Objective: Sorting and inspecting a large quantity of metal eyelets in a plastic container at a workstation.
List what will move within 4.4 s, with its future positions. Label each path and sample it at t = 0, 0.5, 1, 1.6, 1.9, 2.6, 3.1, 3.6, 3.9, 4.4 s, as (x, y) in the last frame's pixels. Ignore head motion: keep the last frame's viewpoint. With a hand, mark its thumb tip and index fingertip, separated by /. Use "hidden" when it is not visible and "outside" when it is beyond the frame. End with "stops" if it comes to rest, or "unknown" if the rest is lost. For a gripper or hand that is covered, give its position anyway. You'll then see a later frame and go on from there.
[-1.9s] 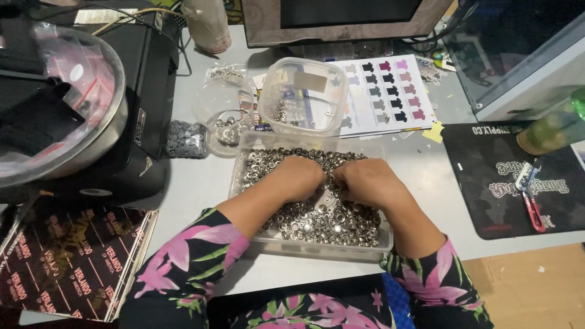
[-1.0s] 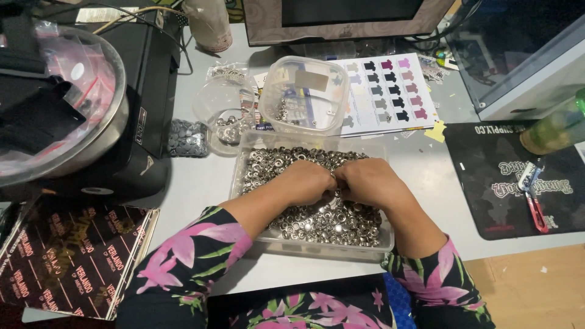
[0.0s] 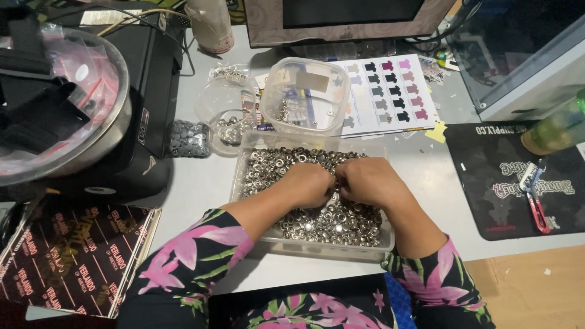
left hand: (323, 195)/(322, 195) (330, 200)/(332, 197) (329, 201)/(328, 197) (287, 104)/(285, 104) (286, 109)/(285, 111) (303, 181)/(319, 185) (317, 191)/(327, 184) (333, 172)/(330, 173) (333, 174)/(326, 177) (319, 166)/(316, 165)
right hand: (345, 191)/(346, 187) (343, 188)/(344, 185) (342, 182)/(345, 179) (347, 172)/(339, 164) (348, 173)/(339, 166) (357, 171)/(348, 167) (351, 176)/(348, 182) (352, 171)/(354, 171) (351, 173)/(352, 173) (347, 178)/(337, 176)

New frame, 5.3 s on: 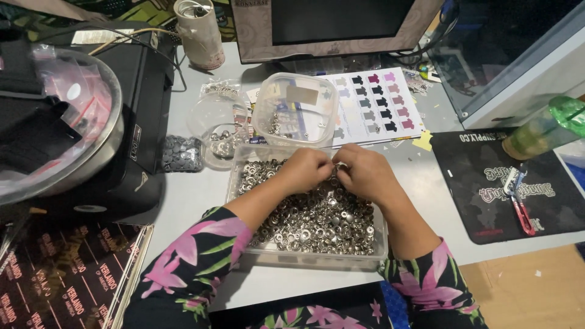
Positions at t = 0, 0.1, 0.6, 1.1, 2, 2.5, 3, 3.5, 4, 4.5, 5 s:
left hand: (332, 170)/(330, 171) (333, 169)/(333, 172) (328, 164)/(332, 158) (332, 164)/(334, 159) (328, 167)/(334, 163) (330, 169)/(335, 166) (335, 173)/(340, 160) (331, 170)/(328, 169) (333, 173)/(328, 166) (333, 158)/(331, 154) (318, 142)/(319, 143)
right hand: (339, 171)/(338, 165) (334, 167)/(336, 160) (333, 169)/(335, 163) (340, 164)/(332, 158) (338, 167)/(330, 159) (336, 172)/(329, 162) (343, 164)/(337, 157) (340, 168)/(333, 160) (346, 166)/(334, 154) (336, 163)/(331, 138) (330, 195)/(325, 195)

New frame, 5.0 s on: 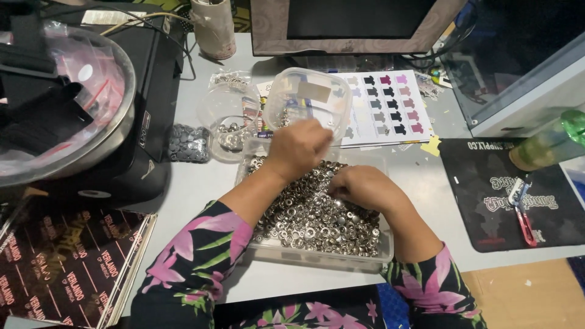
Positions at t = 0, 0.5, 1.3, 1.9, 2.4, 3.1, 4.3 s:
left hand: (329, 141)/(329, 142) (309, 186)/(309, 186) (316, 184)/(317, 189) (319, 194)/(322, 194) (319, 191)/(324, 193) (326, 187)/(327, 187) (303, 109)/(304, 107)
right hand: (337, 196)/(330, 195) (342, 197)/(337, 198) (339, 192)/(335, 191) (341, 195)/(338, 192) (338, 196)/(334, 194) (347, 199)/(346, 202) (347, 203)/(342, 201)

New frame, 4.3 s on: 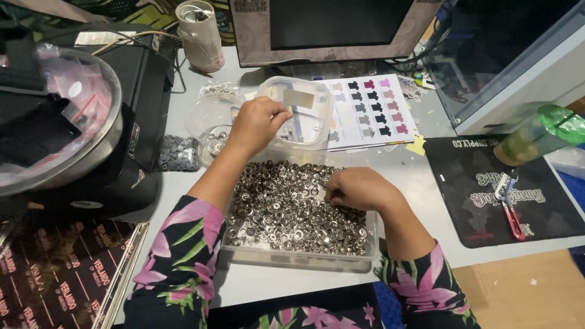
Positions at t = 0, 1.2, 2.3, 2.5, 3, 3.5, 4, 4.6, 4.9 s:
left hand: (287, 114)/(288, 112) (296, 187)/(298, 181) (302, 190)/(306, 188) (303, 195)/(311, 192) (303, 188)/(310, 187) (312, 185)/(308, 189) (314, 191)/(315, 189) (304, 186)/(306, 186) (306, 191)/(308, 185)
right hand: (334, 203)/(330, 201) (334, 186)/(324, 186) (326, 198)/(318, 195) (329, 195)/(319, 194) (328, 201)/(334, 201) (331, 198)/(328, 197) stops

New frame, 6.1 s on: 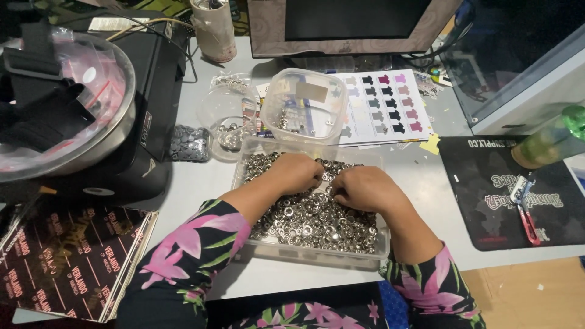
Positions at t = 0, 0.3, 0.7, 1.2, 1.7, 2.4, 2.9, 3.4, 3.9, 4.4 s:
left hand: (316, 184)/(316, 183) (318, 181)/(317, 179) (309, 129)/(314, 127) (321, 173)/(318, 176) (320, 172)/(316, 175) (309, 134)/(306, 133) (323, 167)/(325, 165) (310, 172)/(306, 172) (312, 181)/(309, 178) (313, 173)/(311, 170)
right hand: (337, 198)/(336, 195) (336, 198)/(336, 195) (346, 182)/(336, 181) (346, 182)/(335, 180) (344, 181)/(334, 176) (347, 182)/(334, 178) (345, 184)/(338, 180) (347, 189)/(336, 192) (348, 184)/(339, 183) (347, 178)/(337, 176)

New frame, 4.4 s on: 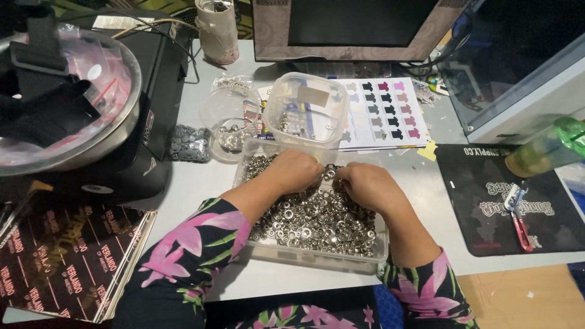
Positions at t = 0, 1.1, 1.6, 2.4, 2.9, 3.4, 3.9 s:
left hand: (313, 177)/(311, 174) (319, 176)/(314, 177) (318, 181)/(316, 176) (305, 130)/(303, 127) (320, 177)/(317, 175) (317, 175)/(317, 176) (327, 150)/(323, 149)

